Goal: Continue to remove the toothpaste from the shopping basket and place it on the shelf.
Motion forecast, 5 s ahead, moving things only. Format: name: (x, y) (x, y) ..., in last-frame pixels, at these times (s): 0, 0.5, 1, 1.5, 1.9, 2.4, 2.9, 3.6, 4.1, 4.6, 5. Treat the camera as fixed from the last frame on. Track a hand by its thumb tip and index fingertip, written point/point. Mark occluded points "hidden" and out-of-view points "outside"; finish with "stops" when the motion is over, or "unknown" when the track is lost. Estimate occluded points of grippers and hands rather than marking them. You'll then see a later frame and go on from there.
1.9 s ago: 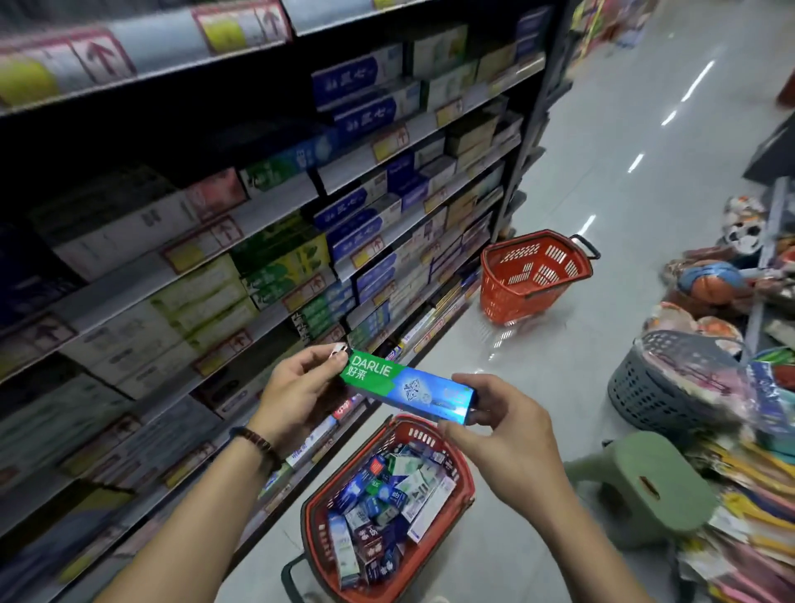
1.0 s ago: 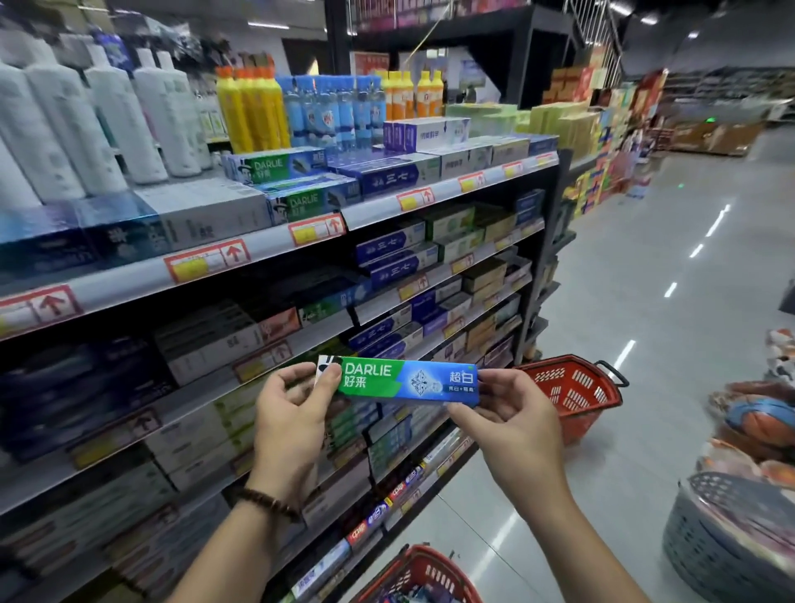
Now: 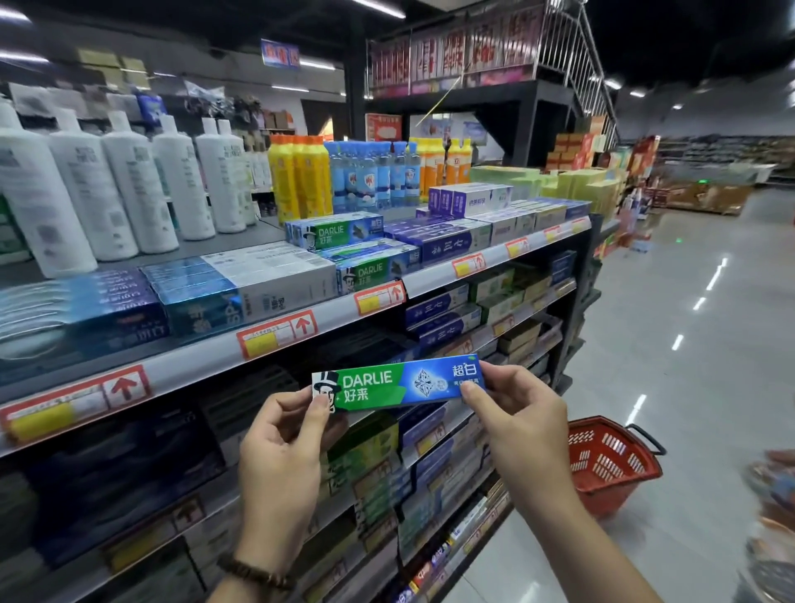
green and blue Darlie toothpaste box: (397, 383) (419, 352) (447, 360) (442, 391) (425, 395) (408, 363) (386, 334) (382, 326) (384, 326) (392, 342) (393, 345)
left hand: (323, 403)/(327, 401) (357, 368)/(357, 368) (399, 381)/(397, 383) (390, 417)/(384, 415) (370, 427)/(368, 424) (366, 389)/(356, 379) (348, 361)/(325, 362) (344, 359)/(351, 367) (340, 363)/(344, 369) (357, 372)/(329, 360) (357, 364)/(341, 360)
right hand: (467, 385)/(474, 374) (477, 350)/(477, 339) (491, 351)/(490, 342) (491, 379)/(492, 370) (474, 379)/(473, 369) (445, 351)/(444, 339) (426, 325)/(421, 316) (426, 323)/(426, 337) (418, 327)/(421, 318) (424, 345)/(425, 325) (426, 340)/(422, 322)

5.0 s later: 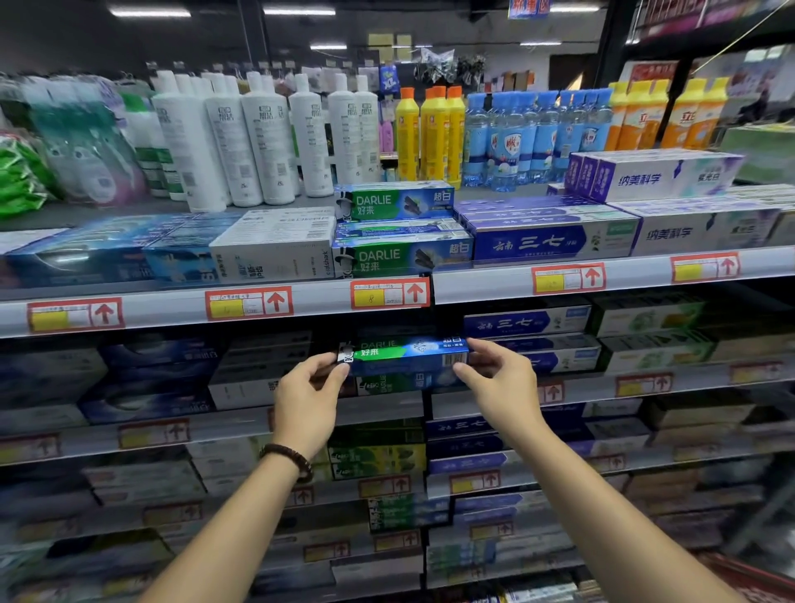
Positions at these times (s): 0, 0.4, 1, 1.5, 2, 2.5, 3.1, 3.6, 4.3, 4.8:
green and blue Darlie toothpaste box: (402, 356) (405, 356) (400, 349) (400, 331) (401, 332) (404, 332) stops
left hand: (343, 363)/(335, 352) (341, 353)/(346, 363) (346, 345)/(336, 365) (335, 346)/(345, 353) (342, 352)/(343, 363) (346, 349)/(353, 358) (346, 353)/(356, 370) (343, 357)/(338, 356) (309, 438)/(309, 435) (281, 516)/(280, 511)
right hand: (458, 365)/(465, 339) (462, 353)/(464, 346) (455, 340)/(460, 353) (462, 341)/(463, 337) (450, 347)/(444, 340) (447, 356)/(445, 346) (443, 360)/(446, 349) (436, 375)/(439, 362) (380, 448)/(382, 439) (334, 531)/(334, 522)

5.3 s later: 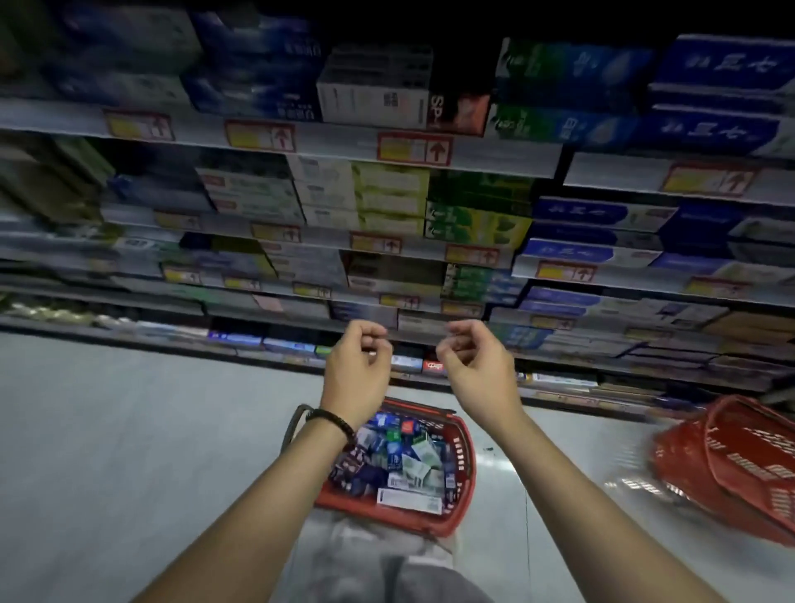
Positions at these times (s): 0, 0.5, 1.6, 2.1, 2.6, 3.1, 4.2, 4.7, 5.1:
green and blue Darlie toothpaste box: (394, 448) (394, 448) (394, 448) (391, 442) (395, 448) (398, 441) (413, 384) (440, 338) (482, 317)
left hand: (384, 341)/(384, 335) (366, 409)/(366, 401) (376, 473)/(377, 459) (379, 472)/(376, 461) (373, 464)/(371, 453) (374, 445)/(372, 437) (370, 360)/(365, 354) (378, 320)/(373, 311) (407, 309)/(392, 296)
right hand: (443, 344)/(447, 331) (424, 413)/(425, 403) (389, 463)/(406, 449) (385, 461)/(402, 456) (391, 469)/(403, 470) (397, 469)/(407, 453) (436, 431)/(442, 392) (478, 386)/(488, 342) (525, 366)/(543, 319)

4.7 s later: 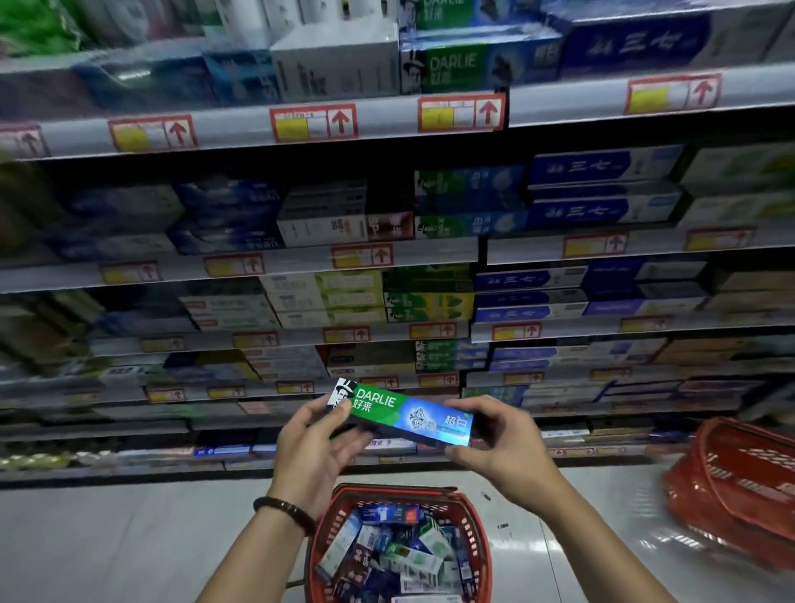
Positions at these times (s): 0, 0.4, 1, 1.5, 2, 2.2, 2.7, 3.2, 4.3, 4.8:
green and blue Darlie toothpaste box: (401, 413) (423, 388) (442, 362) (441, 335) (443, 303) (448, 285) (462, 260) (466, 241) (477, 182) (477, 180)
left hand: (349, 407)/(345, 399) (369, 392)/(357, 383) (383, 367)/(370, 361) (378, 356)/(366, 311) (376, 329)/(369, 276) (377, 314)/(366, 260) (394, 281)/(384, 255) (396, 247)/(396, 251) (409, 194)/(404, 188) (414, 193)/(402, 172)
right hand: (445, 451)/(446, 409) (476, 424)/(482, 380) (500, 393)/(513, 349) (507, 363)/(520, 321) (507, 332)/(524, 289) (515, 312)/(529, 268) (536, 276)/(544, 245) (541, 253)/(544, 247) (551, 195)/(550, 188) (551, 182)/(549, 167)

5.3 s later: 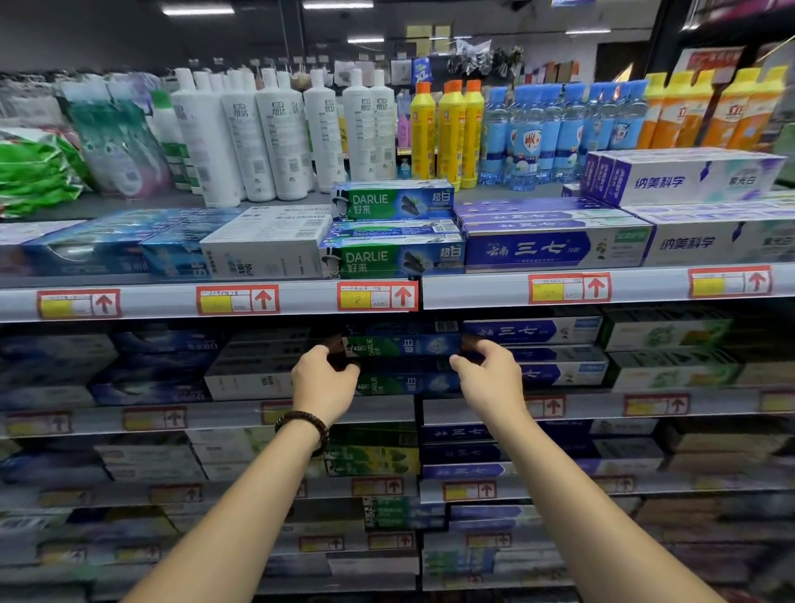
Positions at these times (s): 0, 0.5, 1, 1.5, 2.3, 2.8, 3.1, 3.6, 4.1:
left hand: (352, 364)/(339, 373) (347, 368)/(343, 359) (353, 371)/(348, 362) (361, 369)/(353, 369) (361, 367)/(341, 366) (343, 392)/(330, 371) (325, 418)/(314, 397) (291, 466)/(293, 459) (297, 545)/(300, 536)
right hand: (452, 351)/(466, 338) (442, 361)/(456, 350) (445, 365)/(459, 357) (443, 361)/(455, 362) (445, 365)/(472, 340) (425, 389)/(433, 364) (398, 419)/(406, 394) (349, 485)/(362, 460) (352, 555)/(357, 529)

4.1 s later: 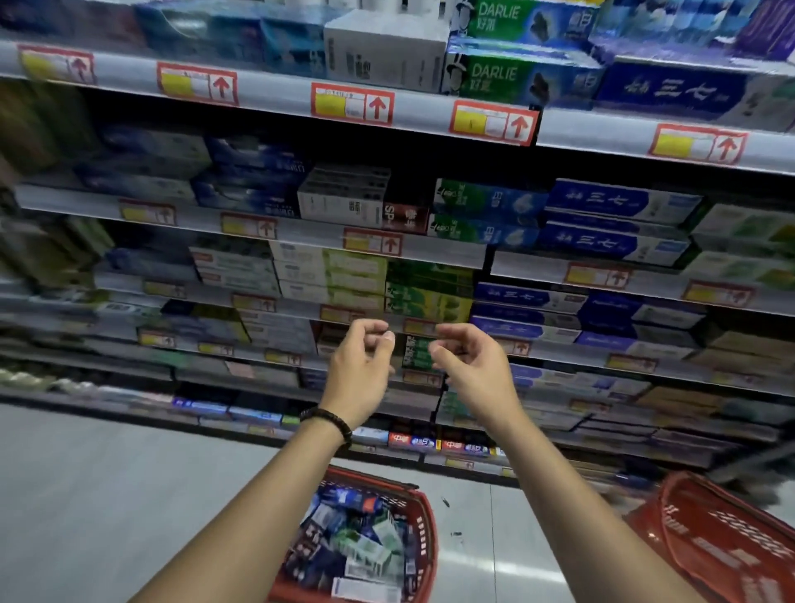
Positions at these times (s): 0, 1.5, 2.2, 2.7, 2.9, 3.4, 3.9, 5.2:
dark blue toothpaste box with a red corner: hidden (407, 548) (407, 548) (407, 548) (407, 546) (406, 547) (409, 543) (401, 495)
left hand: (386, 332)/(386, 328) (365, 498)/(363, 491) (374, 551)/(372, 543) (380, 564)/(379, 555) (381, 568)/(380, 559) (376, 564)/(376, 558) (372, 568)/(372, 559) (359, 508)/(358, 497)
right hand: (433, 345)/(436, 330) (414, 532)/(415, 520) (408, 569)/(413, 560) (405, 568)/(417, 560) (398, 568)/(414, 559) (399, 571)/(416, 564) (403, 558)/(418, 557) (417, 523)/(424, 510)

